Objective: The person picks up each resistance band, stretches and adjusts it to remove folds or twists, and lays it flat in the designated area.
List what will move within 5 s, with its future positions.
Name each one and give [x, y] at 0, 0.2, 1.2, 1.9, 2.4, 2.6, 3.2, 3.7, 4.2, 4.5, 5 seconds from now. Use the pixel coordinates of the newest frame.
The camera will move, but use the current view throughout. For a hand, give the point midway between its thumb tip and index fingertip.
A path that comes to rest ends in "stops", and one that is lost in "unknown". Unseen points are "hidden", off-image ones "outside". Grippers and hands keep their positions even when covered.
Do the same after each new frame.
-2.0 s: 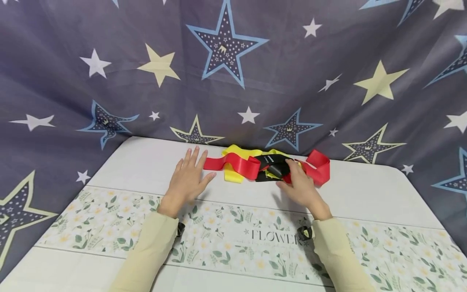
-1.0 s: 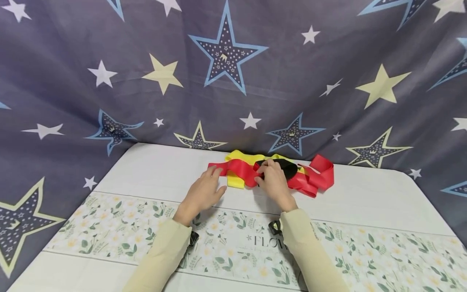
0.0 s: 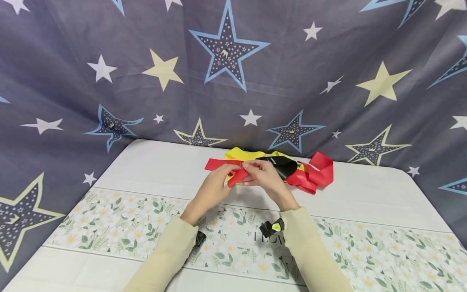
red resistance band: [233, 171] [229, 168] [229, 171] [224, 179] [224, 192] [226, 195] [224, 201] [227, 201] [214, 209] [208, 219] [204, 226]
left hand: [233, 174] [231, 173] [229, 150] [211, 128] [197, 134] [191, 141] [172, 181] [176, 221] [177, 255] [177, 274] [170, 281]
right hand: [238, 165] [237, 166] [219, 178] [224, 215] [236, 232] [245, 231] [269, 205] [262, 172] [234, 163] [219, 168] [215, 176]

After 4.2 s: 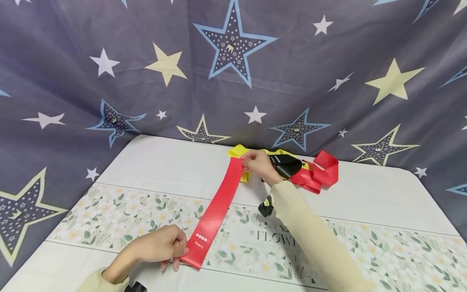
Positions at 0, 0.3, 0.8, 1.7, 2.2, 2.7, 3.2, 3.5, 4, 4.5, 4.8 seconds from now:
red resistance band: [217, 209] [212, 218] [210, 229] [215, 239] stops
yellow resistance band: [239, 152] [239, 152] [239, 152] [239, 152] [241, 159] [242, 161] [242, 165] [246, 170] [250, 171] [252, 181] [254, 178]
left hand: [180, 254] [180, 273] [173, 280] [194, 250] [216, 217] [231, 181] [236, 180] [237, 175] [240, 162] [242, 164] [242, 172]
right hand: [237, 161] [222, 166] [218, 173] [235, 179] [237, 177] [239, 180] [240, 183] [244, 182] [249, 181] [253, 172] [256, 167]

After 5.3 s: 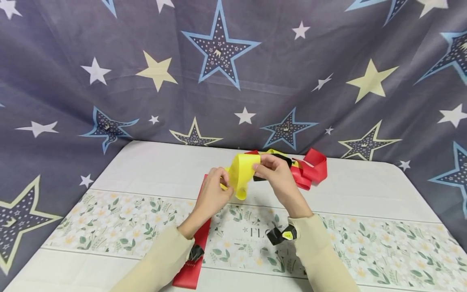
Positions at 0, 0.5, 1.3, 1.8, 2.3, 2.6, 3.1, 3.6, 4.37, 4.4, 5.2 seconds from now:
yellow resistance band: [242, 174] [247, 174] [254, 183] [260, 183] [259, 176] [261, 176] [264, 168] [267, 169] [263, 178] [262, 178] [247, 177]
left hand: [225, 185] [245, 189] [243, 178] [246, 161] [248, 152] [254, 145] [261, 148] [263, 154] [256, 141] [257, 140] [243, 144]
right hand: [248, 162] [248, 162] [260, 162] [247, 165] [257, 156] [261, 153] [266, 136] [269, 125] [263, 133] [261, 133] [251, 154]

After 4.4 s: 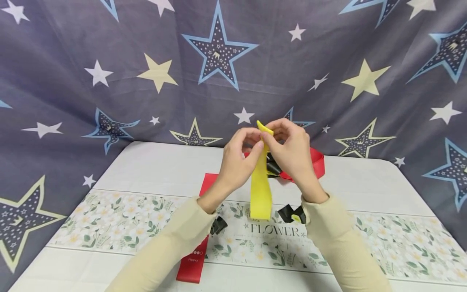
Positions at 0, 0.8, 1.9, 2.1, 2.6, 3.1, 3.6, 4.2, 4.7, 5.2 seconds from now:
yellow resistance band: [260, 174] [243, 173] [250, 165] [253, 164] [244, 177] [242, 188] [238, 201] [233, 214] [228, 221] [224, 225]
left hand: [256, 138] [242, 143] [231, 156] [231, 170] [229, 194] [228, 213] [226, 235] [221, 263] [217, 273] [212, 280]
right hand: [260, 132] [250, 152] [261, 168] [261, 163] [250, 165] [248, 163] [243, 163] [241, 166] [235, 171] [230, 174]

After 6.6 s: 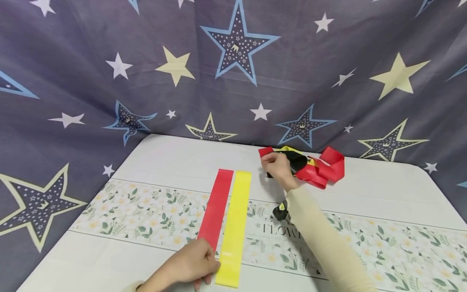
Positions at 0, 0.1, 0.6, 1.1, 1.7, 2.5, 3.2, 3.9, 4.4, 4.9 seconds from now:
black resistance band: [295, 161] [298, 161] [300, 159] [277, 154] [288, 167] [277, 188] [277, 198] [278, 216] [271, 226] [261, 228]
left hand: [211, 269] [212, 260] [222, 226] [235, 204] [254, 183] [260, 197] [262, 212] [268, 237] [263, 269] [247, 279]
right hand: [259, 162] [264, 159] [268, 163] [273, 156] [274, 179] [268, 216] [274, 196] [283, 177] [274, 176] [261, 174]

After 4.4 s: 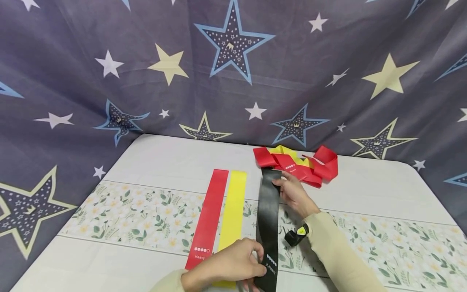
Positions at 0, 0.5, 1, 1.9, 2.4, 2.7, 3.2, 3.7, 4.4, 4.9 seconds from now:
black resistance band: [268, 225] [258, 228] [254, 229] [257, 230] stops
red resistance band: [279, 161] [279, 161] [279, 161] [279, 161] [277, 160] [279, 160] [280, 163] [279, 165] [277, 169] [274, 173]
left hand: [261, 269] [245, 279] [238, 280] [241, 281] [249, 255] [252, 241] [256, 223] [272, 196] [272, 186] [267, 202]
right hand: [270, 176] [256, 173] [254, 173] [259, 175] [286, 169] [291, 176] [291, 180] [288, 179] [278, 176] [274, 157]

